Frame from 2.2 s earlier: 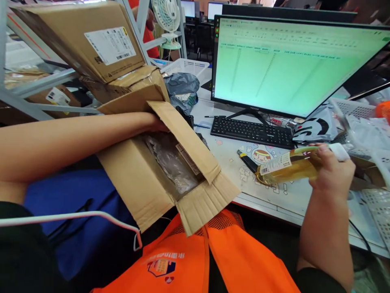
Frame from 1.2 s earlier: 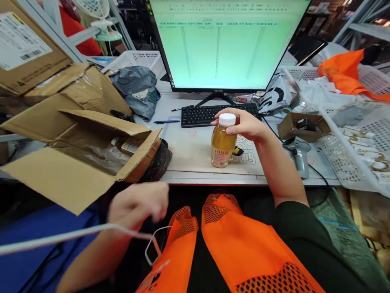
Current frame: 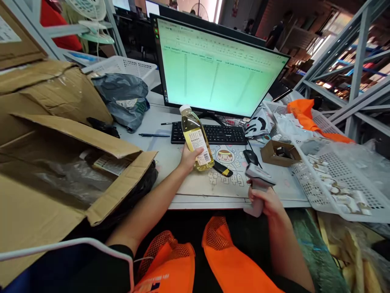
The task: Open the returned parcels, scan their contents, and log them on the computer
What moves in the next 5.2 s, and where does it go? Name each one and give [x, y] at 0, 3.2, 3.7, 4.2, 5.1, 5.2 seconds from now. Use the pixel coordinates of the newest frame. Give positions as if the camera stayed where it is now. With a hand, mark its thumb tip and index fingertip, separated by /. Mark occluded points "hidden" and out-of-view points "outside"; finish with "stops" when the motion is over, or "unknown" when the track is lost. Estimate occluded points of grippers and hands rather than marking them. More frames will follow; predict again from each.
bottle of yellow liquid with white cap: [196, 139] hidden hidden hidden [196, 160] [195, 158]
grey handheld barcode scanner: [258, 186] [284, 182] stops
right hand: [251, 190]/[249, 184] [228, 141]/[233, 137] [227, 141]/[230, 138] [224, 143]/[226, 137] stops

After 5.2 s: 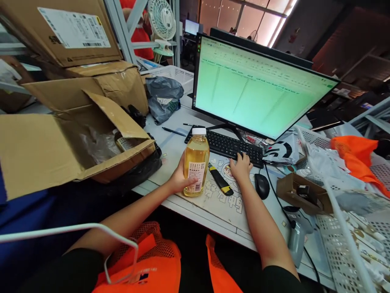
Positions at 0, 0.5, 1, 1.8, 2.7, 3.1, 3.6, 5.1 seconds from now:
bottle of yellow liquid with white cap: [196, 163] [212, 171] [216, 166] [214, 163] stops
left hand: [197, 179]/[188, 150] [212, 191]/[192, 164] [219, 177]/[221, 152] [218, 171]/[215, 152] [216, 177]/[219, 154] [216, 176]/[219, 154] [215, 172]/[217, 155] [215, 170]/[217, 153]
right hand: [232, 160]/[237, 154] [211, 174]/[224, 151] [233, 158]/[229, 145] [239, 157]/[247, 154] [238, 158]/[245, 154] [239, 158]/[246, 155] [259, 162]/[264, 157] [248, 158]/[251, 154]

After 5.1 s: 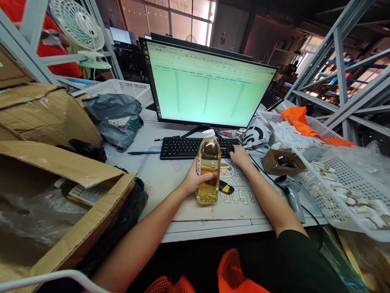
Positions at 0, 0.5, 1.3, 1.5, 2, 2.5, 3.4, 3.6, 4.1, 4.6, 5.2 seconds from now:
right hand: [232, 151]/[232, 146] [230, 147]/[231, 145] [232, 150]/[233, 148] [230, 147]/[232, 143] [232, 147]/[232, 148] [238, 144]/[239, 147] [234, 146]/[236, 151] [233, 147]/[234, 146] [230, 147]/[232, 142] [237, 150]/[232, 150] [232, 152]/[233, 151]

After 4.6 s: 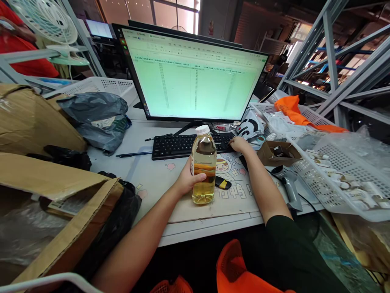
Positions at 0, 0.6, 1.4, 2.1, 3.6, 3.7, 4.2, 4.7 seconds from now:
right hand: [232, 144]/[227, 144] [227, 147]/[229, 146] [221, 154]/[219, 146] [217, 157]/[215, 148] [231, 146]/[227, 136] [232, 147]/[229, 136] [242, 162]/[242, 155] [243, 162]/[243, 155]

